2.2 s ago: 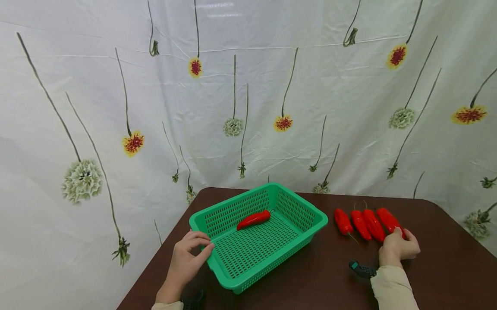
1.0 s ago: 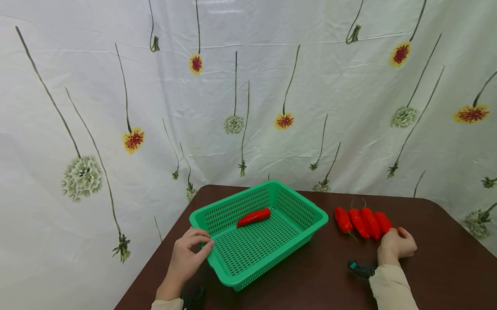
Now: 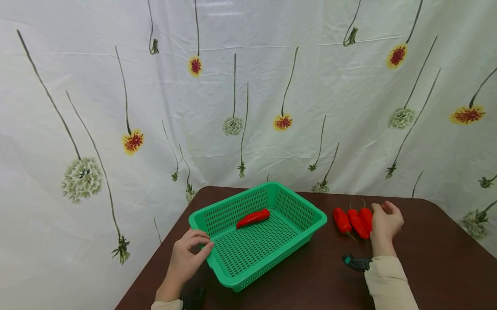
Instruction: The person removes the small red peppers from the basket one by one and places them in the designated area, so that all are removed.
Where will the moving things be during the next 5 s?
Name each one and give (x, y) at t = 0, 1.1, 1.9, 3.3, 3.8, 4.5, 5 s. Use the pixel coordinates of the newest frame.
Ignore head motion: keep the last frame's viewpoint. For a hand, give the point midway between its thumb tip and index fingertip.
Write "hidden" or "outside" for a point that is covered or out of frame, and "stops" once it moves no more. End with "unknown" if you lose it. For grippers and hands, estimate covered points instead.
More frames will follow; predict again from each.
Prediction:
red pepper: (254, 218) (254, 218) (254, 218) (252, 220) (252, 219) (252, 226) (252, 233)
right hand: (369, 201) (272, 197) (251, 206) (248, 213) (249, 214) (250, 224) (250, 231)

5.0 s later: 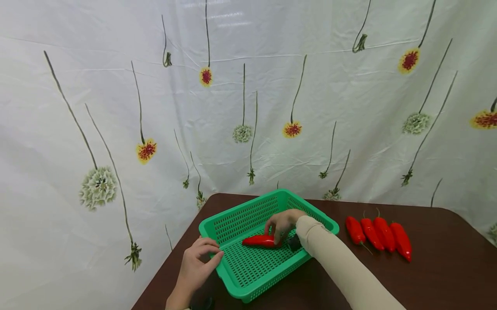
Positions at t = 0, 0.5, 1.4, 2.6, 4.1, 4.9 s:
red pepper: (262, 241) (265, 247) (256, 244) (248, 217) (252, 255) (252, 255)
right hand: (260, 239) (261, 246) (253, 245) (247, 222) (266, 213) (244, 228)

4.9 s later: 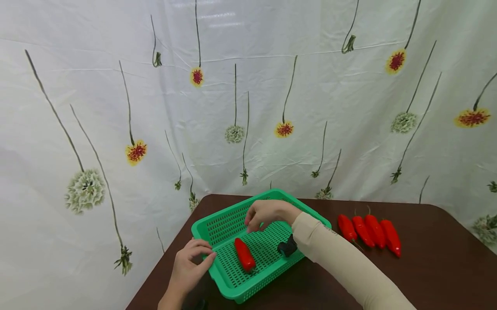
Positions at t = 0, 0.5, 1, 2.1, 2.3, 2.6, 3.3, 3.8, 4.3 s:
red pepper: (245, 255) (245, 255) (245, 255) (247, 261) (245, 263) (241, 261) (235, 222) (247, 206) (272, 192)
right hand: (236, 229) (230, 237) (230, 245) (236, 259) (235, 262) (230, 259) (223, 221) (236, 204) (262, 189)

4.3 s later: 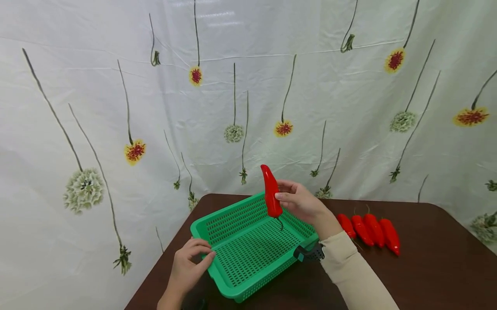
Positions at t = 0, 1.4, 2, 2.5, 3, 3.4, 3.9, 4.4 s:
red pepper: (271, 191) (332, 195) (334, 214) (330, 217) (329, 220) (330, 221) (329, 227) (330, 229)
right hand: (262, 188) (326, 192) (325, 210) (322, 217) (322, 220) (320, 221) (322, 228) (323, 225)

